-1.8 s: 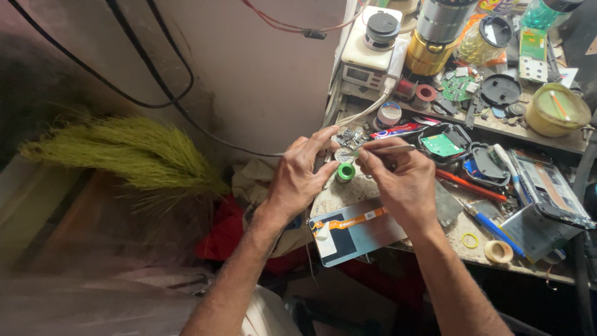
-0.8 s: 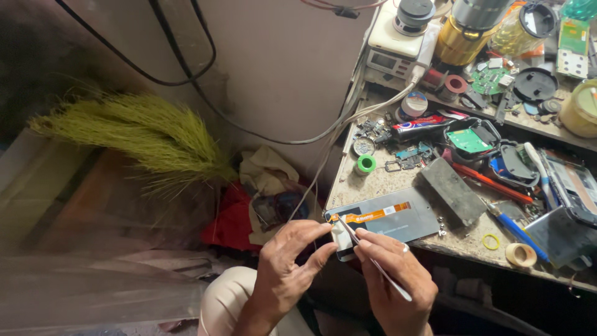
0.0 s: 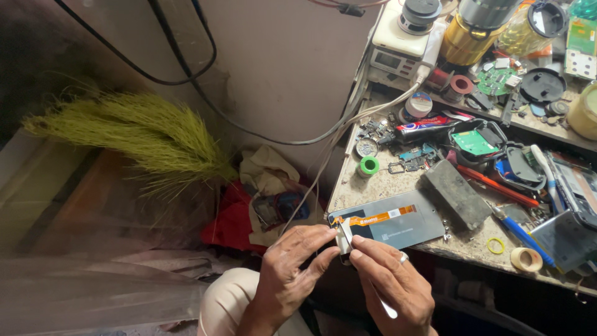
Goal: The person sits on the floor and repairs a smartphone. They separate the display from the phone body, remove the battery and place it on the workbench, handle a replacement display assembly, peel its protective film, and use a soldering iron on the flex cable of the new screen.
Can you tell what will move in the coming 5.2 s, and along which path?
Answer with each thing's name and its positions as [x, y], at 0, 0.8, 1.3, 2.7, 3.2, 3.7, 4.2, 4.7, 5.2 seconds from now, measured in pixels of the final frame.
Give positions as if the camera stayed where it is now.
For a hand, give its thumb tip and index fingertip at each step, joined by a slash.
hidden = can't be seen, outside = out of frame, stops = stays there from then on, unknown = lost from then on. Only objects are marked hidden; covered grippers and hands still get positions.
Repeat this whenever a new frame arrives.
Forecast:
metal tweezers: [368, 273] [379, 277] [520, 225] hidden [506, 249] [506, 249] [506, 249] [506, 249] [535, 225]
left hand: [336, 253]/[332, 232] [343, 253]/[341, 230] [299, 276]/[292, 260] unknown
right hand: [357, 263]/[357, 250] [378, 264]/[371, 253] [550, 259]/[563, 259] unknown

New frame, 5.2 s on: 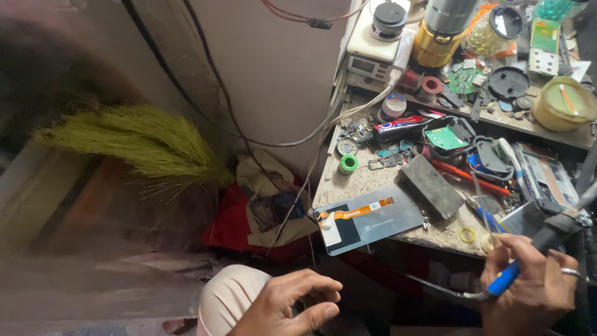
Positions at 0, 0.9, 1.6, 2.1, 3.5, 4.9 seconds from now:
metal tweezers: [482, 210] [276, 231] [296, 244] [295, 244] [306, 217] [303, 217]
blue-handled soldering iron: [548, 237] [376, 231] [350, 230] [359, 230] [340, 200] [374, 262]
small white protective film: [329, 231] [329, 231] [329, 231] [329, 231] hidden [344, 253]
left hand: [335, 314]/[336, 291] [294, 213]/[280, 202] [311, 211]/[292, 203] [309, 208]/[292, 201] [320, 215]/[313, 235] [321, 222]/[322, 244]
right hand: [504, 251]/[509, 250] [396, 263]/[395, 226] [356, 236]/[359, 225] [365, 237]/[369, 224] [340, 230]/[333, 211] [371, 289]/[366, 275]

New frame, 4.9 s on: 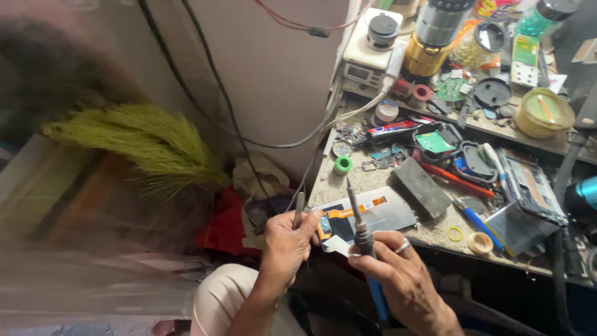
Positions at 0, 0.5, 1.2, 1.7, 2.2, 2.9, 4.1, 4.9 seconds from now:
metal tweezers: [298, 213] [286, 210] [291, 212] [286, 213] [268, 213] [303, 214] stops
blue-handled soldering iron: [365, 245] [533, 232] outside [481, 265] [355, 225] [346, 224] stops
phone display with orange flex cable: [364, 218] [343, 222] [341, 221] [361, 214] stops
left hand: [316, 211]/[317, 232] [306, 213]/[309, 228] [309, 213]/[315, 226] [299, 212]/[306, 219] [278, 208]/[281, 197] [304, 221]/[305, 203] [312, 215]/[307, 202] [312, 216]/[307, 205]
right hand: [362, 271]/[358, 255] [482, 247]/[516, 242] [525, 243]/[575, 233] [478, 279]/[488, 246] [361, 235]/[365, 219] [351, 230]/[354, 219] [348, 228]/[350, 217] [348, 227]/[350, 216]

